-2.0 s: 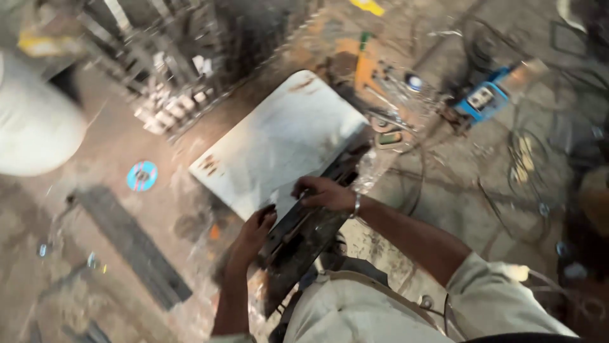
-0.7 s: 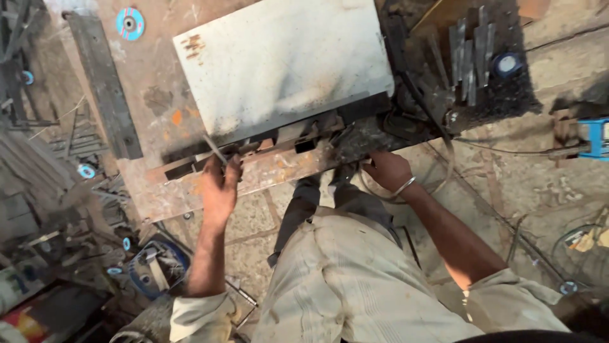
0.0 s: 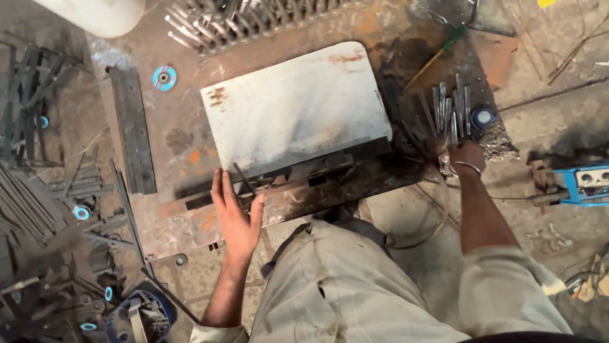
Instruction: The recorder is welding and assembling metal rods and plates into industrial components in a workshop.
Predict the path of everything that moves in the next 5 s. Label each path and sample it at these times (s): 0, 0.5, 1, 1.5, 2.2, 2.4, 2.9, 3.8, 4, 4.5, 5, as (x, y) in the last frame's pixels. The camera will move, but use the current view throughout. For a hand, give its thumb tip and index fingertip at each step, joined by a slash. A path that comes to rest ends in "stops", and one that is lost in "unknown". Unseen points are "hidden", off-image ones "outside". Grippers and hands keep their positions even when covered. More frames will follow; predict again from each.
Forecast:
short shiny steel rod: (453, 133) (371, 180) (374, 166) (351, 176) (345, 166) (346, 166) (346, 160) (340, 148) hidden hidden hidden
small folded metal bracket: hidden hidden hidden hidden hidden hidden (389, 170) (345, 155) hidden hidden hidden
left hand: (263, 194)/(226, 172) (366, 185)/(361, 173) (386, 167)/(377, 153) (359, 171)/(350, 165) (358, 161)/(336, 160) (360, 163)/(338, 161) (354, 163)/(341, 158) (346, 158)/(336, 153) (341, 156)/(324, 147) (338, 154)/(326, 151) (341, 168)/(329, 154)
right hand: (448, 145)/(459, 149) (397, 205)/(396, 197) (416, 201)/(417, 194) (398, 135)/(402, 124) (355, 187)/(349, 179) (356, 178)/(350, 172) (395, 183)/(384, 172) (340, 151)/(352, 140) (328, 160)/(341, 145) (326, 169)/(336, 146) (350, 183)/(346, 155)

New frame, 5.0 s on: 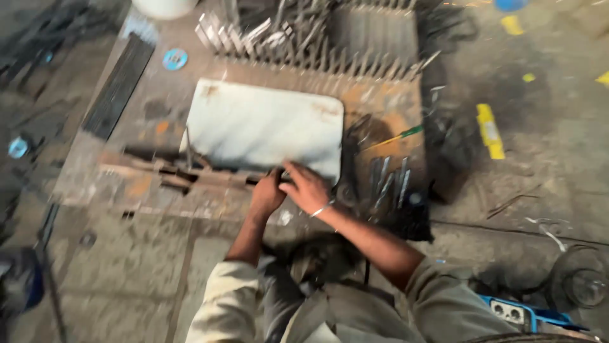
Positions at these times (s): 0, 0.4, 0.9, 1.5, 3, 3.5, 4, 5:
short shiny steel rod: hidden (274, 183) (284, 174) (282, 173) hidden hidden hidden hidden
small folded metal bracket: hidden (279, 182) (287, 172) (284, 172) hidden hidden hidden hidden
worn grinding disc: (348, 185) (348, 185) hidden hidden outside hidden hidden hidden
left hand: (286, 180)/(282, 167) (283, 187)/(274, 176) (291, 178)/(283, 167) (290, 179)/(282, 171) unknown
right hand: (284, 182)/(289, 157) (337, 209)/(342, 203) (341, 189)/(341, 190) (334, 178)/(338, 166) outside (463, 136)/(470, 120) (410, 214)/(414, 208) (324, 177)/(327, 155)

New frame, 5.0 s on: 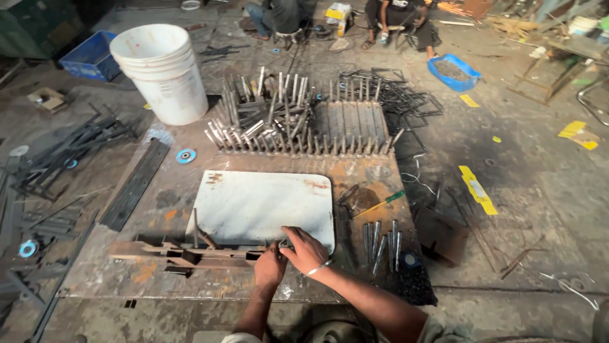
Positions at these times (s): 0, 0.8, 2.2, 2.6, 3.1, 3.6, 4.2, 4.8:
short shiny steel rod: hidden (283, 251) hidden (297, 237) (301, 237) (304, 238) (305, 240) (309, 243)
small folded metal bracket: hidden (283, 247) (297, 247) (302, 238) (305, 241) (308, 241) stops
welding torch with black cable: (342, 229) (342, 229) (363, 314) (297, 309) (296, 299) (303, 298) stops
left hand: (286, 251)/(277, 243) (280, 265)/(277, 248) (290, 254)/(289, 250) (294, 247)/(293, 240) (298, 246)/(298, 239) (301, 248)/(301, 241) (302, 252)/(302, 242) (305, 256)/(300, 247)
right hand: (283, 250)/(285, 229) (348, 310)/(362, 295) (347, 322)/(370, 326) (287, 325)/(299, 325) (292, 310)/(282, 318) (294, 303)/(284, 319) stops

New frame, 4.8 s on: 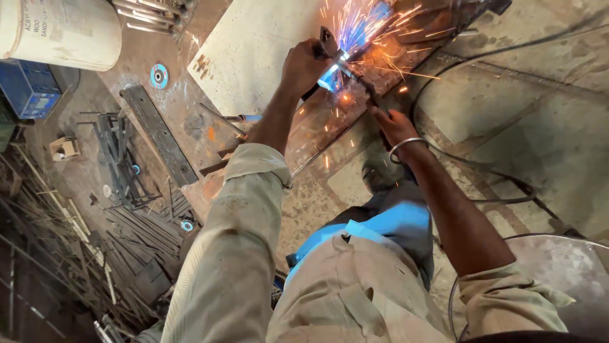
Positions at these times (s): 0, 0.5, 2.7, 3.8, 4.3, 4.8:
short shiny steel rod: (327, 42) (344, 57) (298, 79) stops
small folded metal bracket: (329, 40) (345, 53) (297, 76) stops
welding torch with black cable: (372, 95) (418, 106) (256, 263) hidden (320, 201) (377, 199)
long yellow screwdriver with green handle: outside outside outside outside outside (524, 149)
left hand: (337, 58)/(324, 57) (346, 68)/(339, 66) (189, 330)/(169, 319) unknown
right hand: (373, 110)/(380, 127) (428, 117)/(430, 129) outside outside outside (499, 167)/(458, 191)

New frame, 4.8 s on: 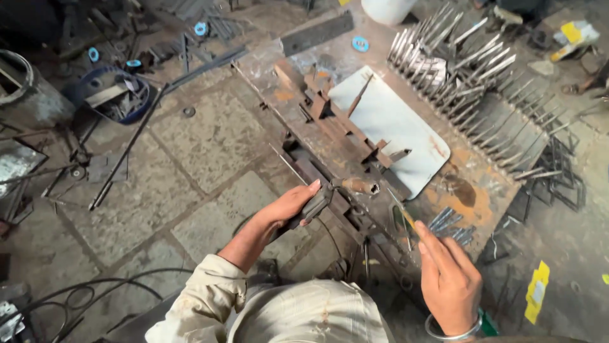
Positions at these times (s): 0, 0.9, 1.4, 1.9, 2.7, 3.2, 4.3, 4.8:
welding torch with black cable: (325, 193) (313, 197) (301, 189) (287, 186) (288, 193) (294, 189) (291, 193) (308, 188)
long yellow screwdriver with green handle: (433, 257) (436, 250) (381, 207) (379, 189) (401, 221) (407, 215) (419, 223) (365, 199)
left hand: (316, 181)/(314, 210) (303, 188)/(307, 215) (292, 184)/(295, 208) (275, 181)/(282, 205) (276, 189)/(286, 206) (290, 197)/(286, 205) (284, 191)/(295, 203) (298, 191)/(303, 197)
right hand: (425, 246)/(423, 223) (422, 245)/(402, 221) (380, 209)/(375, 194) (375, 190)/(372, 177) (381, 203)/(372, 187) (380, 191)/(377, 177) (392, 207)/(387, 193) (369, 178)/(369, 174)

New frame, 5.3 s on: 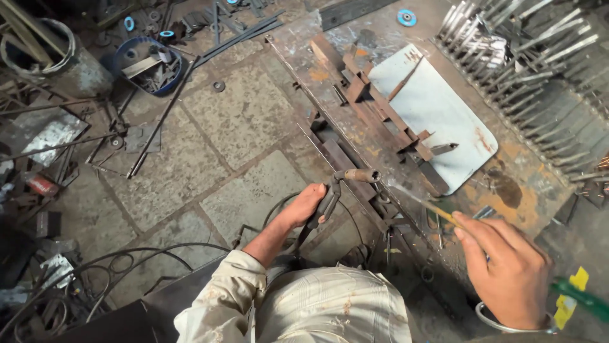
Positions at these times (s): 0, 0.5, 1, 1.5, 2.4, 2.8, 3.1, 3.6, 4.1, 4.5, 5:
welding torch with black cable: (334, 187) (336, 195) (337, 209) (320, 202) (325, 199) (326, 198) (327, 192) (314, 184) (323, 199) (324, 203) (305, 191)
long yellow screwdriver with green handle: (490, 243) (516, 245) (501, 235) (488, 233) (484, 229) (486, 239) (471, 247) (507, 225) (483, 233) (478, 227) (531, 194)
left hand: (324, 184)/(331, 202) (327, 191)/(332, 205) (334, 203)/(326, 217) (315, 190)/(315, 213) (318, 190)/(321, 212) (318, 190)/(323, 208) (321, 187)/(322, 204) (312, 185)/(313, 202) (316, 189)/(320, 210) (321, 192)/(318, 214) (302, 182)/(307, 199)
right hand: (464, 228)/(465, 215) (491, 241)/(475, 224) (470, 239)/(462, 226) (467, 233)/(463, 217) (447, 225)/(444, 210) (447, 229)/(444, 213) (435, 219)/(433, 206) (487, 232)/(483, 221) (460, 237)/(454, 218) (455, 233)/(440, 209) (511, 215)/(503, 194)

